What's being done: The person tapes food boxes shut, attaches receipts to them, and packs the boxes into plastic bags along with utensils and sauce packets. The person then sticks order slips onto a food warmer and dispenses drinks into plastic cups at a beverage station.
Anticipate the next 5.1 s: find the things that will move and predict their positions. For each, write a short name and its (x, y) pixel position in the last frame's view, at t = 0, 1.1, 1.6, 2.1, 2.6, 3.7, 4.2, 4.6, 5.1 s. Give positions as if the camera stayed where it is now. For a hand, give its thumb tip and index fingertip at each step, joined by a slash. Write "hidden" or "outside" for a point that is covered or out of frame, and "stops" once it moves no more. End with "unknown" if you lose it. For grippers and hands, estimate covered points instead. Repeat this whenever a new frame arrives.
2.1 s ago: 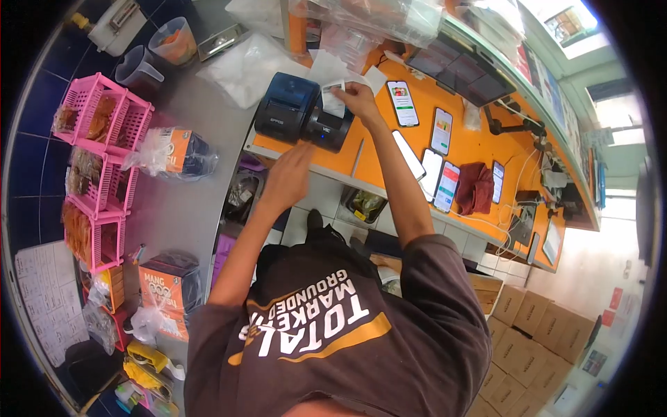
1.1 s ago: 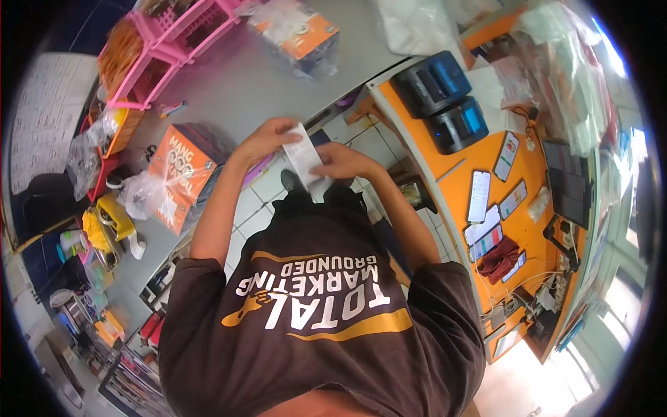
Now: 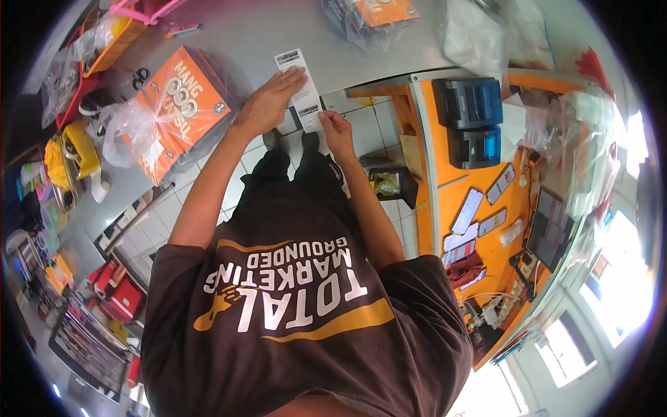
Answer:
white printed order slip: (302, 90) (304, 89) (304, 91) (300, 78) (294, 114) (123, 350) (111, 361) (95, 381) (93, 384)
short white order slip: hidden hidden hidden (299, 131) hidden (118, 349) (110, 361) (92, 378) (89, 383)
left hand: (286, 96)/(304, 77) (295, 89)/(301, 58) (296, 95)/(301, 57) (297, 97)/(299, 58) (279, 128)/(284, 101) (126, 355)/(125, 349) (111, 363)/(110, 361) (96, 382)/(94, 380) (93, 385)/(94, 388)
right hand: (320, 114)/(316, 115) (320, 114)/(316, 114) (321, 115)/(316, 116) (304, 123)/(303, 119) (300, 107)/(294, 118) (116, 348)/(117, 347) (110, 359)/(109, 359) (90, 379)/(90, 378) (88, 385)/(87, 384)

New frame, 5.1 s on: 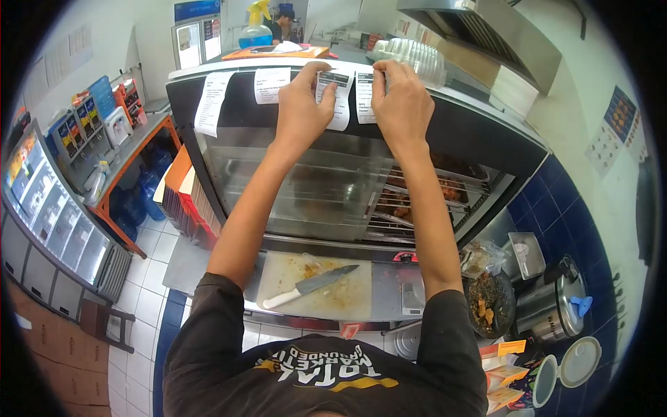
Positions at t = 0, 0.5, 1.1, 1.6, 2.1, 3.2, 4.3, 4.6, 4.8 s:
short white order slip: (366, 97) (352, 97) (364, 98) (374, 97) (380, 98) hidden hidden hidden hidden
left hand: (332, 87)/(325, 69) (334, 88)/(323, 78) (331, 83)/(335, 70) (325, 79)/(330, 68) (327, 81)/(331, 65) (52, 296)/(58, 302) (100, 179)/(94, 180) stops
right hand: (379, 73)/(380, 71) (356, 87)/(373, 84) (377, 90)/(378, 84) (386, 94)/(386, 85) (391, 96)/(391, 84) (64, 274)/(67, 287) (98, 166)/(98, 166) stops

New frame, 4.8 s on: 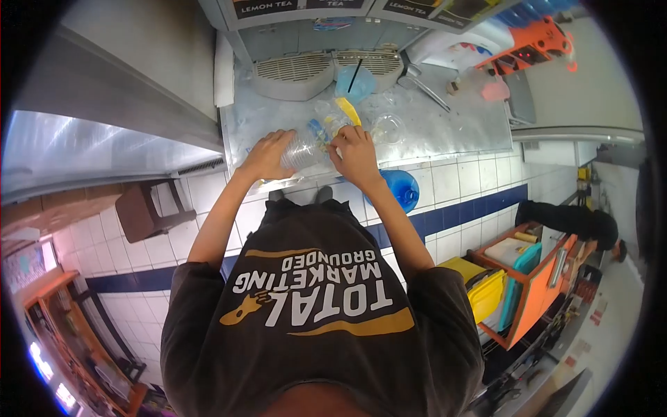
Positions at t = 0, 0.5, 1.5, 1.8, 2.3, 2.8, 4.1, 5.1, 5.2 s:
plastic sleeve of clear cups: (304, 151) (300, 147) (292, 151) (294, 150) (301, 150) (285, 163) (265, 102) (248, 83) (248, 83)
small stack of clear plastic cups: hidden hidden hidden hidden (331, 152) (334, 158) (323, 141) (318, 127) (332, 113)
clear measuring cup: (388, 131) (388, 131) (388, 131) (388, 131) (388, 131) (388, 131) (388, 131) (388, 119) (399, 117)
left hand: (291, 169)/(292, 130) (283, 163)/(293, 125) (302, 164)/(304, 131) (301, 161)/(302, 130) (296, 166)/(301, 135) (272, 179)/(276, 141) (269, 90)/(243, 67) (326, 143)/(315, 109) (338, 129)/(331, 94)
right hand: (331, 147)/(336, 142) (344, 141)/(338, 142) (315, 154)/(314, 153) (313, 152)/(315, 152) (321, 152)/(322, 154) (350, 150)/(347, 155) (333, 154)/(337, 148) (384, 129)/(411, 106) (388, 128)/(414, 107)

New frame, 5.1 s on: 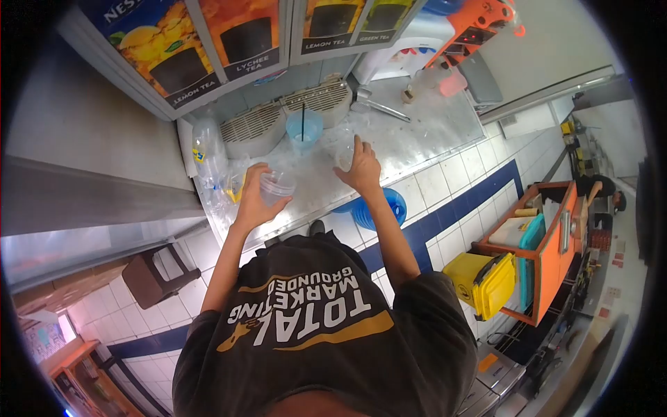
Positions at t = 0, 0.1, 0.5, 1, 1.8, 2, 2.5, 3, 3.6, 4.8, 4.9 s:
small stack of clear plastic cups: (275, 185) (284, 169) (276, 166) (253, 203) (270, 205) (266, 208) (244, 218) (233, 225) (232, 224) (221, 232) (220, 232)
clear measuring cup: (346, 152) (357, 145) (380, 134) stops
blue jug with black straw: (304, 128) (304, 128) (304, 128) (339, 120) (354, 119) stops
clear plastic cup: hidden hidden hidden hidden hidden (274, 195) (256, 92) (249, 91) (242, 95) (221, 111) (220, 111)
left hand: (286, 197)/(268, 169) (294, 182)/(278, 152) (291, 177)/(267, 154) (271, 208)/(246, 189) (288, 220)/(262, 178) (285, 217)/(254, 182) (263, 227)/(234, 205) (252, 229)/(221, 210) (251, 229)/(219, 209) (237, 235)/(206, 217) (237, 236)/(205, 217)
right hand: (342, 165)/(362, 135) (348, 162)/(367, 133) (321, 147)/(347, 103) (326, 129)/(353, 107) (278, 209)/(281, 183) (274, 200)/(280, 176) (244, 99)/(275, 70) (237, 91)/(267, 63) (233, 94)/(265, 64) (235, 92)/(266, 59) (234, 92)/(266, 58)

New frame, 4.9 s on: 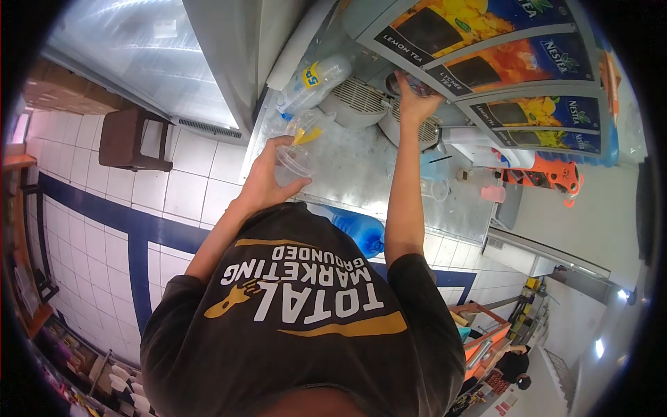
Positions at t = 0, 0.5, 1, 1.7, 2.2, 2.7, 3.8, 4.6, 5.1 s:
small stack of clear plastic cups: (294, 165) (294, 164) (294, 165) (297, 166) (318, 168) (357, 181) (376, 192) (344, 229) (341, 234)
clear plastic cup: (409, 85) (409, 85) (409, 85) (414, 85) (415, 113) (484, 207) (465, 211) stops
left hand: (307, 181)/(291, 140) (307, 181)/(290, 140) (307, 181)/(291, 140) (311, 183)/(295, 143) (325, 186)/(321, 148) (362, 198)/(365, 162) (377, 211)/(382, 167) (347, 253)/(369, 211) (347, 254)/(368, 218)
right hand: (397, 71)/(438, 77) (397, 71)/(438, 76) (397, 70)/(437, 77) (400, 71)/(440, 76) (404, 113)/(439, 120) (477, 200)/(490, 215) (379, 207)/(381, 172) (353, 238)/(353, 220) (350, 241)/(348, 227)

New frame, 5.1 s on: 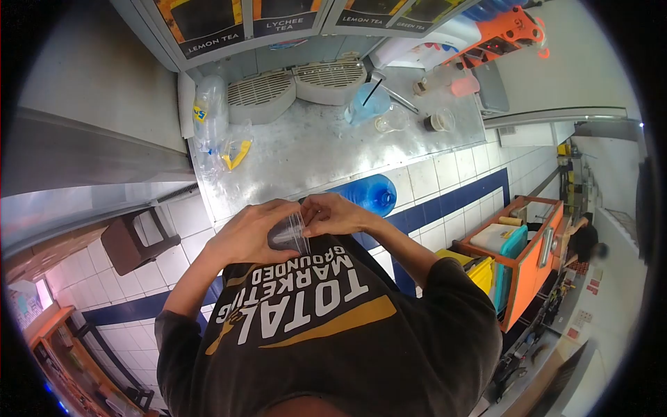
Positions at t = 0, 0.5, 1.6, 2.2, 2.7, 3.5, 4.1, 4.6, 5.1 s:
small stack of clear plastic cups: (288, 234) (272, 228) (246, 233) stops
clear plastic cup: hidden (310, 205) (279, 47) (275, 48) stops
left hand: (294, 253)/(297, 208) (280, 246)/(276, 212) (258, 237)/(241, 208) stops
right hand: (304, 234)/(303, 218) (312, 207)/(308, 169) (254, 50)/(276, 27) (254, 54)/(278, 24) (253, 53)/(273, 31) (255, 50)/(273, 30) (254, 53)/(274, 31) (255, 50)/(275, 28) (253, 57)/(272, 32)

